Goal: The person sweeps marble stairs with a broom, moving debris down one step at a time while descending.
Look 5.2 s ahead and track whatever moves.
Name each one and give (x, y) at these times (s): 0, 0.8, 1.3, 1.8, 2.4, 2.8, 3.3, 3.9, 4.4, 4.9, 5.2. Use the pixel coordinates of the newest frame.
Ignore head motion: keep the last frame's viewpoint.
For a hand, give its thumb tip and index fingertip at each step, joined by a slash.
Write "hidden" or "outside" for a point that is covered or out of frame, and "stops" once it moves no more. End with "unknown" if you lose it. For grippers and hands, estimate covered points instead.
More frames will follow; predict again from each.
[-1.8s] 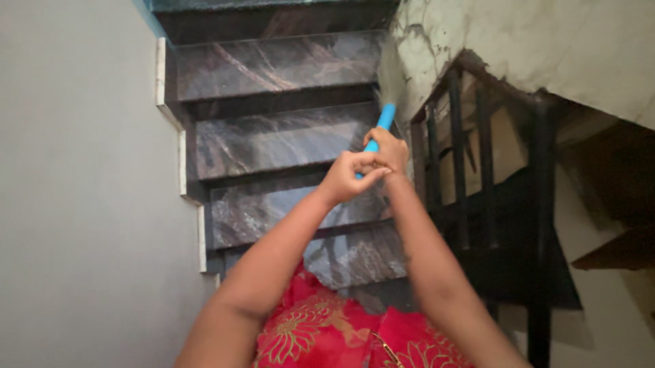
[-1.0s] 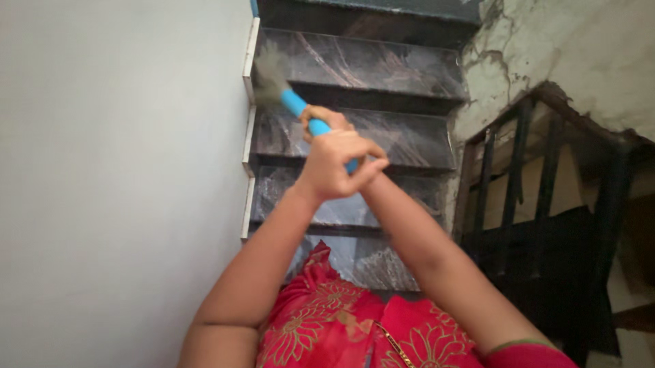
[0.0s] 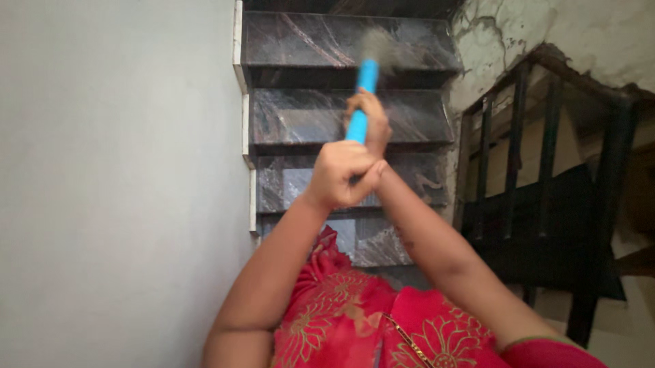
grass broom with blue handle: (367, 79) (390, 93) (328, 71) (314, 79) (407, 81) (454, 110) (442, 152) (307, 134) (295, 101) (387, 90) (421, 90)
left hand: (380, 164)/(369, 175) (361, 157)/(353, 175) (353, 150)/(342, 167) (321, 144)/(316, 163) (423, 159)/(410, 168) (443, 185)/(430, 194) (409, 176)/(397, 194) (322, 159)/(321, 167) (347, 102)/(341, 124) (460, 101)/(447, 120) (490, 112)/(473, 129)
right hand: (354, 114)/(352, 114) (363, 133)/(360, 132) (316, 113)/(314, 114) (305, 123)/(300, 123) (392, 123)/(391, 120) (425, 150)/(423, 149) (399, 171)/(402, 168) (288, 155)/(289, 149) (307, 135)/(312, 126) (398, 117)/(401, 116) (444, 113)/(431, 116)

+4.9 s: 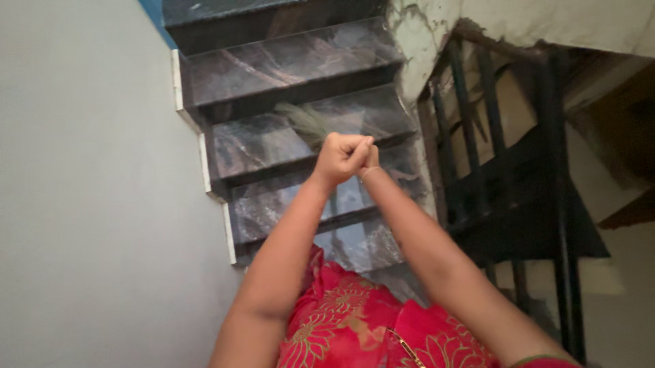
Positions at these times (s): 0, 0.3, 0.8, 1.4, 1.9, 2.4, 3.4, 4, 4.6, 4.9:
grass broom with blue handle: (315, 133) (349, 126) (416, 152) (228, 93) (297, 93) (393, 107) (274, 60) (291, 97) (274, 97) (282, 94)
left hand: (370, 138)/(365, 158) (403, 143)/(394, 162) (349, 132)/(351, 159) (274, 163)/(264, 181) (287, 139)/(286, 153) (385, 149)/(372, 161) (278, 162)/(281, 179) (286, 155)/(286, 152) (298, 151)/(296, 147) (306, 160)/(302, 156)
right hand: (341, 151)/(345, 149) (385, 139)/(374, 143) (375, 159)/(373, 152) (243, 128)/(244, 124) (294, 126)/(289, 124) (375, 129)/(374, 128) (285, 84)/(290, 71) (333, 118)/(327, 122) (306, 136)/(303, 142) (335, 103)/(334, 106)

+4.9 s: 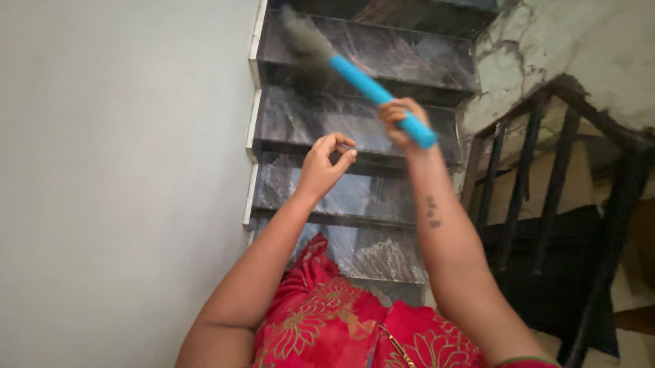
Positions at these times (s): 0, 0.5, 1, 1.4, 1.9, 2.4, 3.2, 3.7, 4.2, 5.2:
grass broom with blue handle: (347, 72) (455, 106) (455, 115) (417, 91) (411, 94) (459, 108) (311, 120) (294, 138) (356, 139) (308, 124)
left hand: (351, 153)/(349, 146) (354, 157)/(352, 153) (370, 162)/(369, 158) (372, 164)/(367, 142) (378, 165)/(373, 152) (382, 173)/(377, 160) (320, 190)/(317, 178) (315, 195)/(313, 179) (370, 214)/(380, 185) (300, 161)/(295, 154)
right hand: (399, 100)/(396, 103) (442, 120)/(440, 125) (435, 139)/(434, 141) (398, 143)/(401, 145) (449, 134)/(445, 135) (457, 137)/(450, 140) (317, 181)/(312, 185) (321, 178)/(316, 185) (370, 172)/(360, 181) (305, 167)/(308, 140)

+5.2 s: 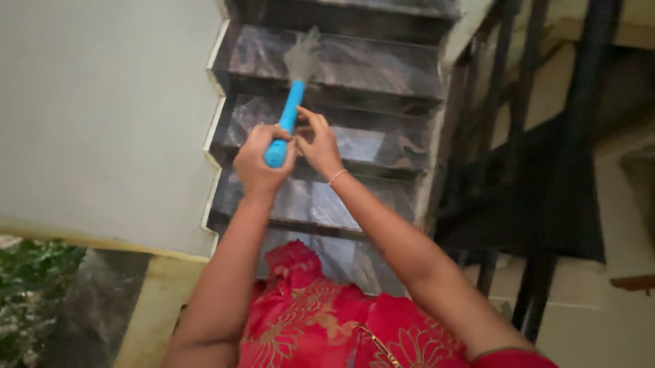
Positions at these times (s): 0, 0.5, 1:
grass broom with blue handle: (296, 94) (262, 86) (274, 102)
left hand: (290, 142)/(284, 134) (277, 165)/(267, 153) (263, 164)/(262, 157)
right hand: (298, 139)/(299, 107) (264, 105)/(259, 101) (275, 134)/(273, 128)

